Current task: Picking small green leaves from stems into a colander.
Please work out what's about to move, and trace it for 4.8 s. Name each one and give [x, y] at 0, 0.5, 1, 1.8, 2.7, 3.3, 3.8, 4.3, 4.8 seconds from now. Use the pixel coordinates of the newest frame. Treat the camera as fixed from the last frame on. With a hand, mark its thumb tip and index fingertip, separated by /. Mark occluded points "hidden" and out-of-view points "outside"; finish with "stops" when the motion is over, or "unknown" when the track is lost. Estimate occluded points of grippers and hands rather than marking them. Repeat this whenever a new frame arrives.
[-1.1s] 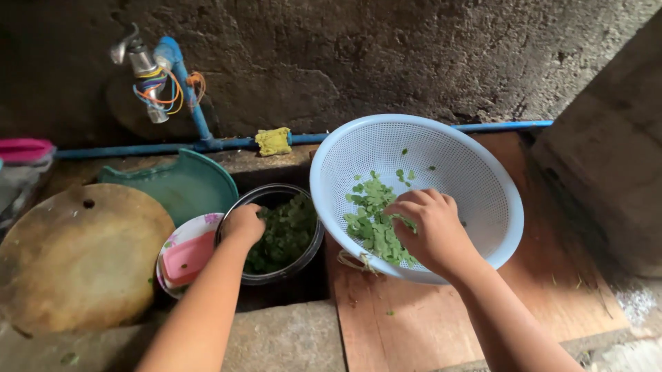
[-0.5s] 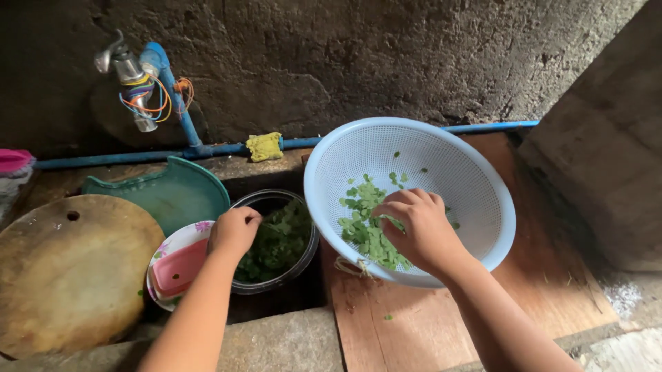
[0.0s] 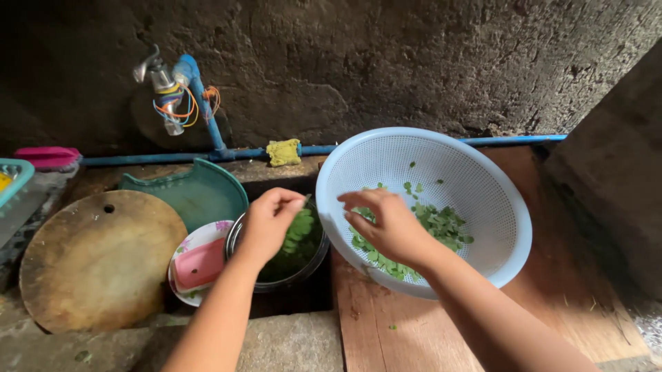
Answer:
leafy green sprig: [298, 227] [376, 211] [404, 220] hidden hidden hidden hidden hidden hidden
leafy green sprig: hidden hidden hidden hidden [291, 235] [353, 189] [372, 214] [373, 217] [383, 215]
left hand: [299, 202]/[300, 201] [372, 195]/[380, 188] [406, 196]/[409, 206] [384, 177]/[385, 170] [280, 225]/[278, 225] [333, 162]/[326, 161] [367, 190]/[363, 186] [375, 184]/[368, 184] [370, 175]/[362, 174]
right hand: [346, 216]/[339, 203] [386, 187]/[387, 188] [423, 183]/[429, 187] [526, 192]/[537, 180] [393, 225]/[387, 207] [369, 186]/[364, 169] [390, 192]/[382, 183] [382, 196]/[383, 190] [414, 192]/[412, 184]

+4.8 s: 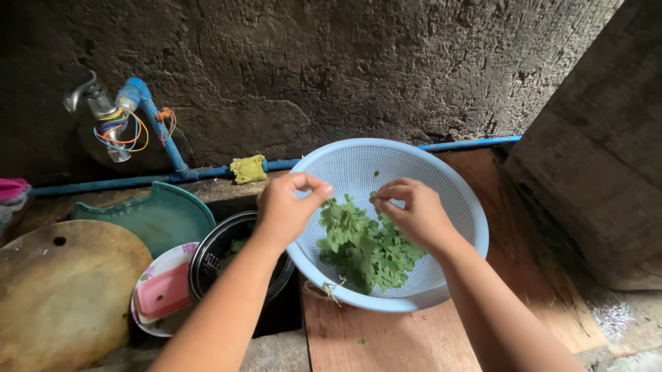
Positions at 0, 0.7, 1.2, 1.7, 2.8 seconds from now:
left hand: [331, 189]/[323, 188] [332, 185]/[326, 186] [310, 176]/[301, 179] [329, 183]/[318, 184] [372, 241]/[361, 231]
right hand: [375, 202]/[373, 194] [346, 197]/[341, 206] [374, 209]/[371, 218] [345, 208]/[341, 204] [498, 211]/[508, 192]

